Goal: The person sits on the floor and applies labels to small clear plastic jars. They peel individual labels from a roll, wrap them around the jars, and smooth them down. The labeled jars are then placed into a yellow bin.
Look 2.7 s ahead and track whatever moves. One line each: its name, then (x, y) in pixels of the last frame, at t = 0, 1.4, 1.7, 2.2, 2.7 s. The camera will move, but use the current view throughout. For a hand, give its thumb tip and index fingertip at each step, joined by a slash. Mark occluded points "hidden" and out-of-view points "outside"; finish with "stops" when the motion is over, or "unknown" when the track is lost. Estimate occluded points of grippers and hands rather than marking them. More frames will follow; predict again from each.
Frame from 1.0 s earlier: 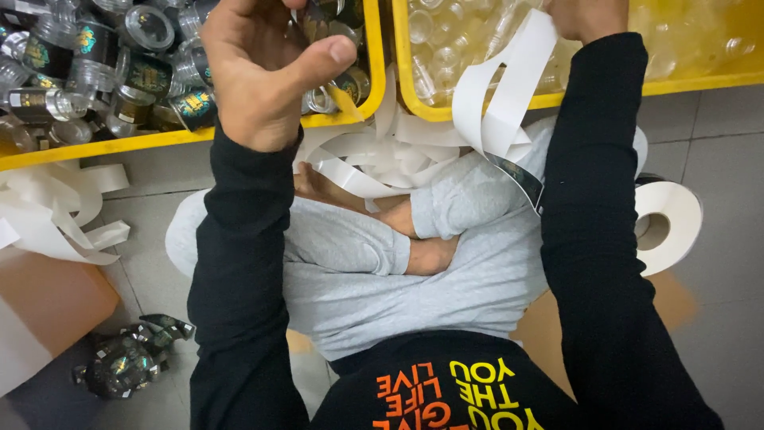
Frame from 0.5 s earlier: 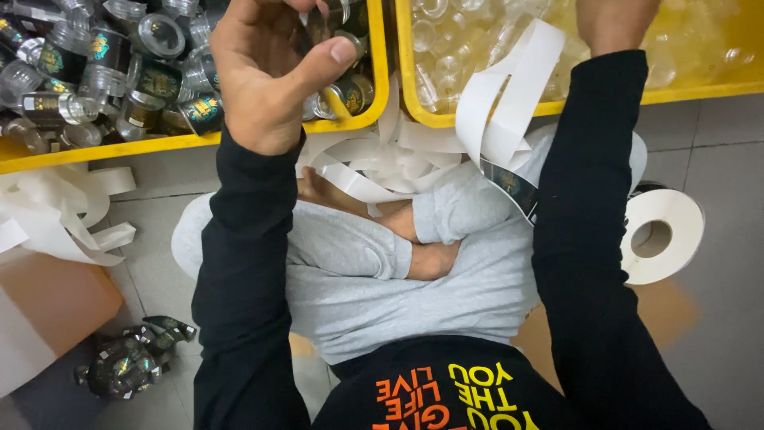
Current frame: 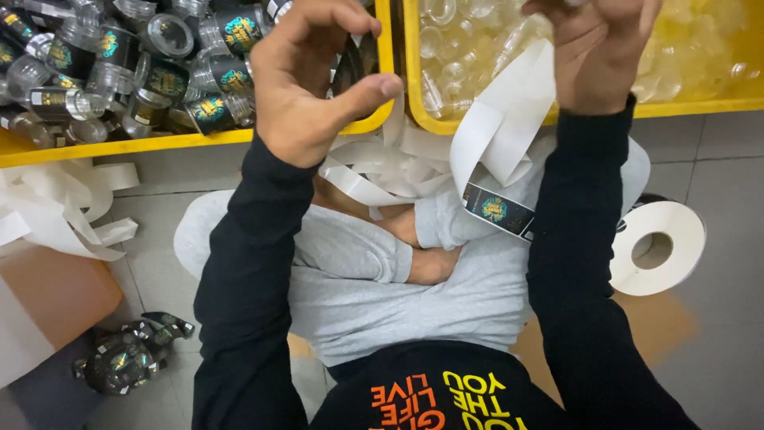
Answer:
black printed label: (346, 66) (404, 81) (407, 82) (431, 80) (421, 75)
small clear plastic jar: (573, 4) (458, 64) (506, 30) (475, 24) (479, 24)
left hand: (395, 88)/(365, 31) (414, 117)/(399, 50) (419, 116)/(410, 51) (429, 95)/(431, 44) (418, 86)/(406, 23)
right hand: (605, 4)/outside (456, 133)/(480, 18) (455, 85)/outside (528, 45)/(509, 28) (492, 73)/(530, 45)

